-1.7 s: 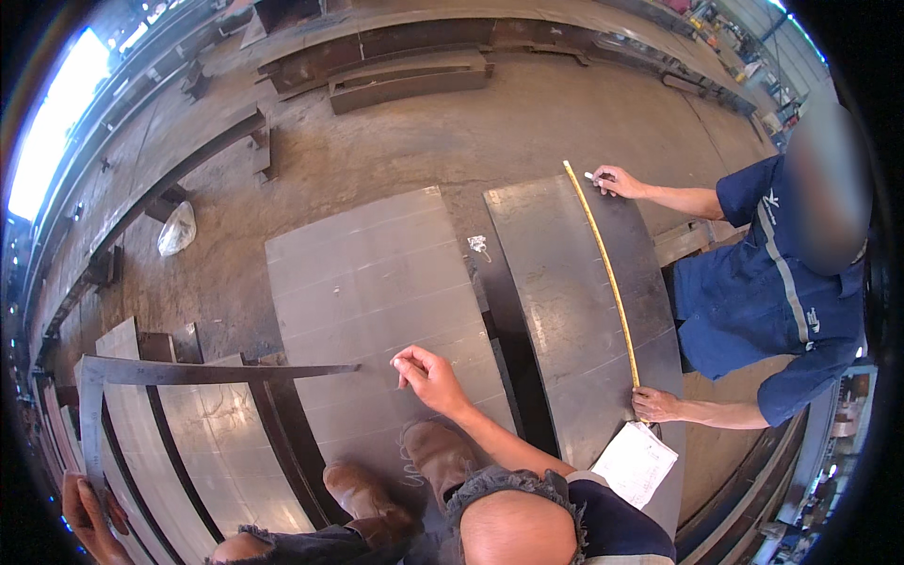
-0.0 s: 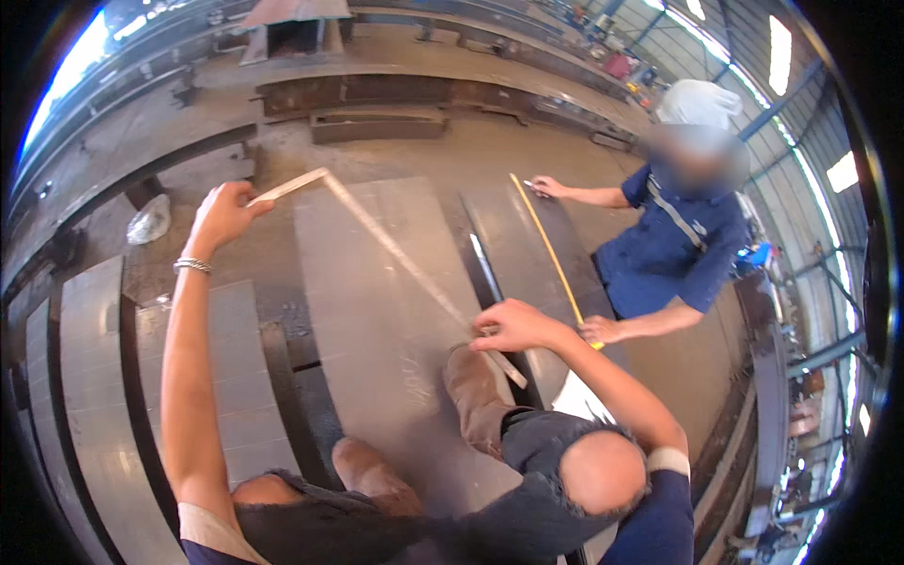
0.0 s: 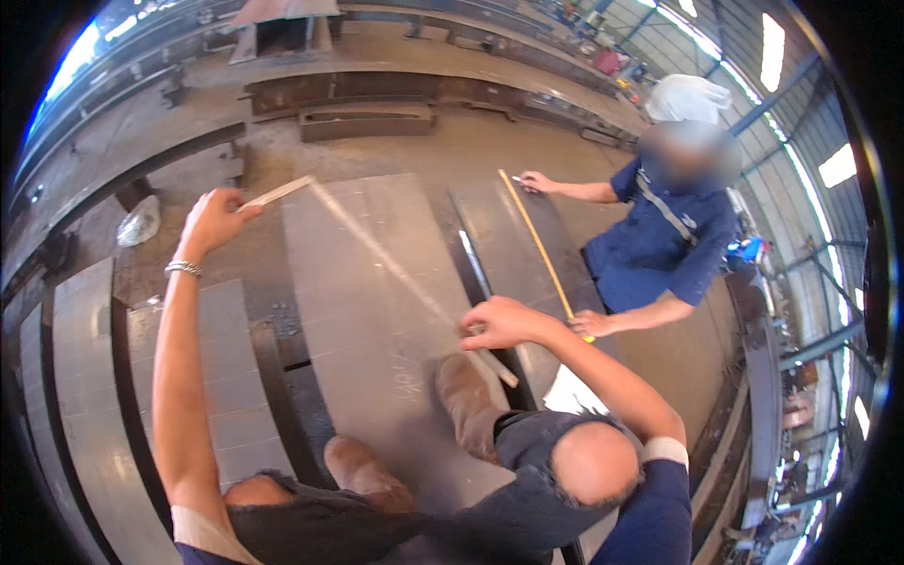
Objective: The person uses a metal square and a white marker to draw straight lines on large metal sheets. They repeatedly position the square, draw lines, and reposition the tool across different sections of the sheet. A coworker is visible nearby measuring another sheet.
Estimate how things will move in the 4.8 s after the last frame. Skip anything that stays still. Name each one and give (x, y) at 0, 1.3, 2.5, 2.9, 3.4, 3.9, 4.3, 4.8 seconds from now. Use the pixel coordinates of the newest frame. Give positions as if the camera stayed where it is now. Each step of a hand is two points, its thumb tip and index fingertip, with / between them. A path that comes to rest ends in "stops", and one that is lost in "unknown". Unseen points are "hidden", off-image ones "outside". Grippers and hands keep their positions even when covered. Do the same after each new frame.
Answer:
L-shaped metal square: (367, 239) (299, 325) (294, 312) (294, 298) (302, 201) (447, 238) stops
white chalk marker: (466, 331) hidden hidden hidden (509, 199) (667, 344) (664, 347) (600, 325)
left hand: (254, 206)/(235, 206) (228, 279)/(214, 270) (228, 268)/(213, 268) (207, 231)/(194, 235) (188, 211)/(190, 235) (331, 262)/(337, 285) (343, 256)/(345, 279) (360, 247)/(357, 272)
right hand: (462, 344)/(462, 329) (371, 289)/(364, 282) (352, 211)/(346, 206) (360, 211)/(354, 203) (507, 206)/(504, 204) (667, 345)/(665, 345) (664, 349)/(664, 346) (602, 328)/(601, 326)

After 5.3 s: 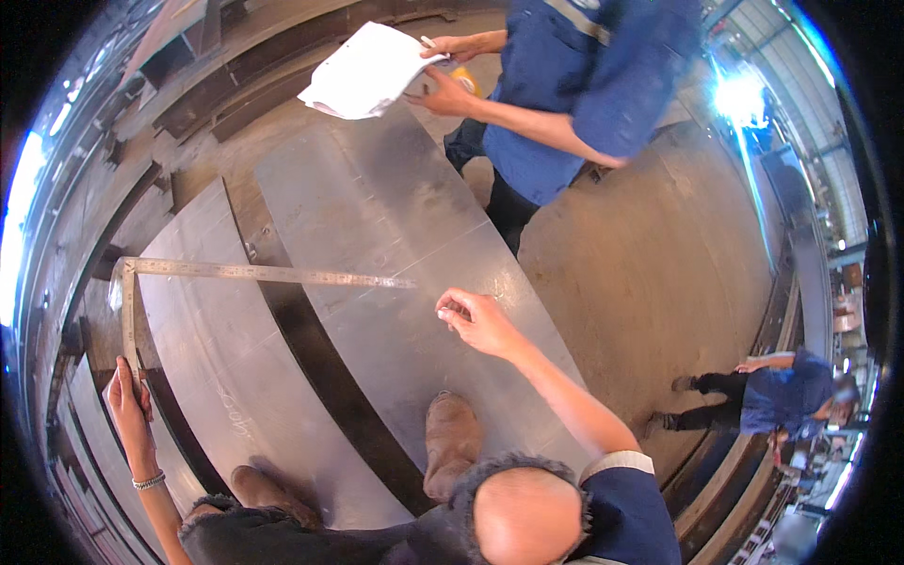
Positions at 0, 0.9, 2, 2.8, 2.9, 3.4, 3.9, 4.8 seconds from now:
L-shaped metal square: (219, 270) (351, 275) (356, 278) (368, 280) (369, 281) (360, 275) (358, 277) (366, 289)
white chalk marker: (444, 312) (526, 241) (504, 194) (509, 192) (506, 190) (448, 164) (447, 182) (391, 217)
left hand: (119, 360)/(141, 378) (302, 353)/(311, 358) (333, 373)/(324, 374) (345, 366)/(337, 366) (347, 369)/(340, 371) (338, 368)/(336, 376) stops
right hand: (443, 311)/(444, 309) (523, 243)/(525, 246) (496, 205)/(501, 201) (499, 203)/(505, 194) (496, 197)/(503, 189) (449, 163)/(451, 169) (448, 178)/(447, 186) (396, 211)/(395, 213)

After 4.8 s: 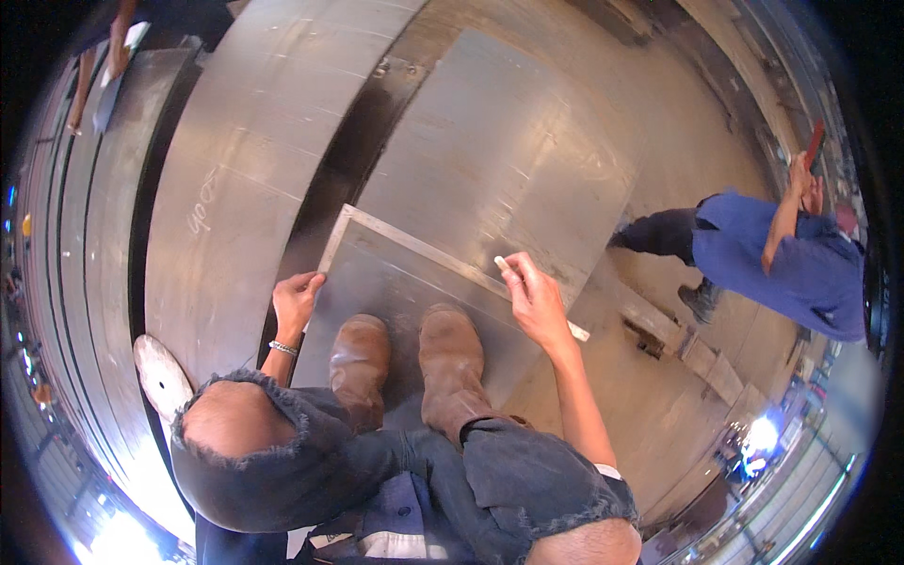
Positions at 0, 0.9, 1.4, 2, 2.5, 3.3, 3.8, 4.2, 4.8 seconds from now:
L-shaped metal square: (418, 247) (385, 219) (385, 222) (430, 246) (422, 238) (427, 226) (429, 224) (430, 226) (412, 212)
white chalk marker: (504, 266) (368, 208) (379, 213) (503, 265) (586, 305) (586, 281) (584, 278) (584, 279) (392, 182)
left hand: (324, 277)/(317, 275) (335, 275)/(329, 273) (330, 275)/(323, 273) (327, 274)/(321, 271) (324, 266)/(319, 268) (325, 256)/(319, 254) (325, 254)/(320, 253) (328, 254)/(321, 254) (332, 253)/(324, 251)
right hand: (513, 270)/(512, 265) (381, 218)/(382, 210) (399, 228)/(397, 225) (601, 342)/(601, 337) (588, 316)/(594, 312) (588, 291)/(593, 289) (586, 290)/(592, 287) (587, 287)/(593, 284) (411, 181)/(411, 179)

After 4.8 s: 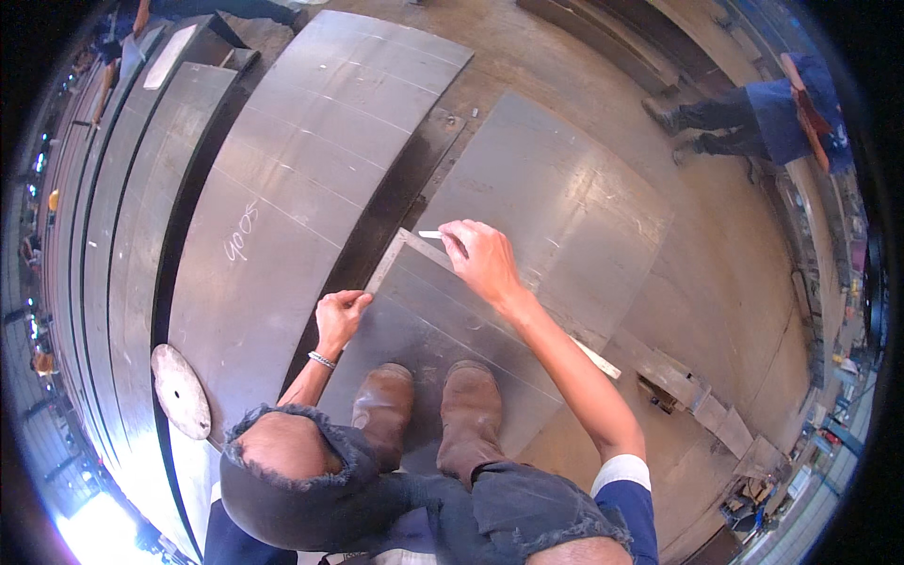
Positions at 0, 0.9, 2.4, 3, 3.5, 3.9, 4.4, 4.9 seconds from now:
L-shaped metal square: (445, 261) (458, 276) (462, 272) (469, 274) (474, 247) stops
white chalk marker: (432, 234) (503, 196) (501, 288) (630, 344) (628, 323) stops
left hand: (365, 295)/(357, 292) (359, 296)/(352, 294) (364, 297)/(355, 295) (362, 294)/(354, 292) (365, 276)/(360, 266) stops
right hand: (451, 235)/(450, 232) (516, 211)/(519, 207) (518, 303)/(517, 303) (634, 356)/(641, 352) (631, 333)/(633, 335) stops

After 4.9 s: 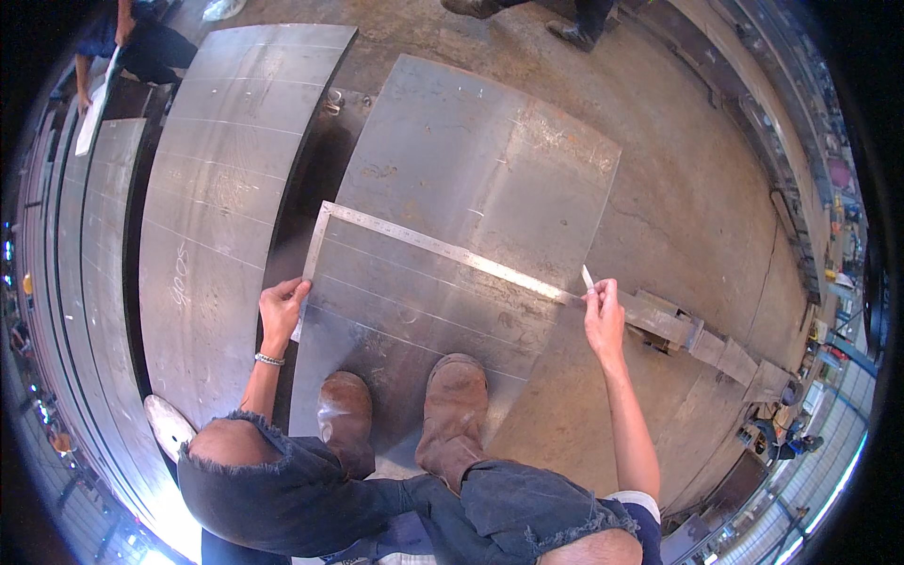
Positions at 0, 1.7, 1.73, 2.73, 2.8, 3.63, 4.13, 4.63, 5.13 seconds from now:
L-shaped metal square: (408, 236) (398, 230) (403, 237) (411, 221) (417, 208) stops
white chalk marker: (588, 278) (396, 226) (412, 235) (603, 285) (609, 277) (608, 277) (608, 275) (620, 233) (565, 217)
left hand: (307, 284)/(301, 281) (315, 283)/(308, 280) (315, 285)/(308, 281) (309, 268)/(301, 269) (311, 259)/(303, 261) stops
right hand: (594, 290)/(597, 290) (413, 238)/(406, 224) (435, 248)/(427, 235) (595, 281)/(597, 279) (598, 274)/(601, 272) (595, 277)/(601, 270) (596, 276)/(601, 269) (626, 250)/(623, 241) (584, 230)/(580, 218)

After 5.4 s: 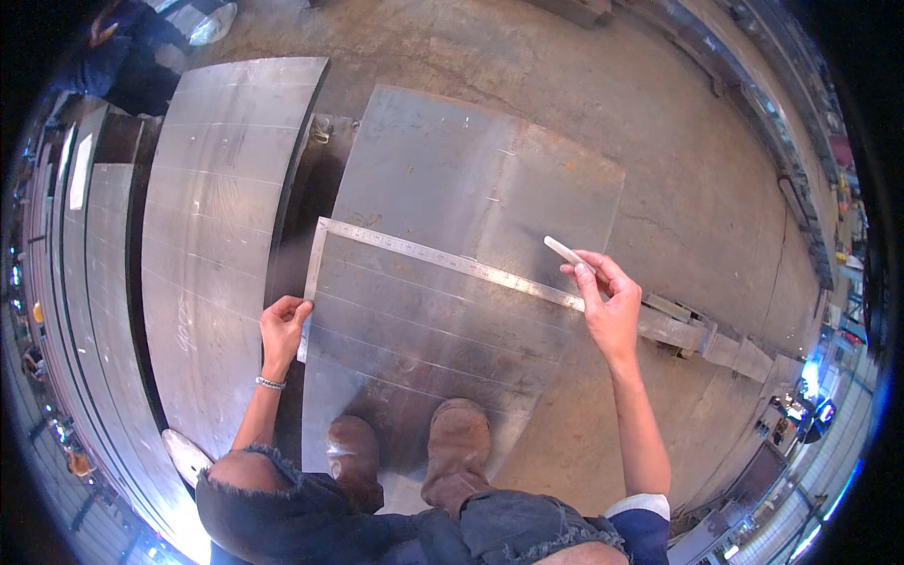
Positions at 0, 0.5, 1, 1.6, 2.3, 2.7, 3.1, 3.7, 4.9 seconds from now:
L-shaped metal square: (408, 247) (407, 248) (403, 246) (360, 230) (408, 237) (421, 237) (416, 239) (425, 236) (404, 229)
white chalk marker: (565, 253) (557, 257) (490, 251) (332, 219) (506, 268) (637, 297) (611, 295) (647, 325) (560, 312)
left hand: (309, 303)/(305, 308) (308, 301)/(305, 307) (308, 303)/(306, 308) (317, 299)/(312, 306) (317, 298)/(310, 301) (311, 294)/(305, 298) (301, 294)/(298, 290) (309, 294)/(312, 294) (290, 299)/(289, 290)
right hand: (580, 264)/(576, 252) (574, 271)/(569, 259) (507, 266)/(506, 246) (360, 233)/(343, 211) (540, 292)/(517, 267) (646, 314)/(643, 308) (613, 300)/(612, 295) (629, 340)/(641, 318) (565, 330)/(566, 315)

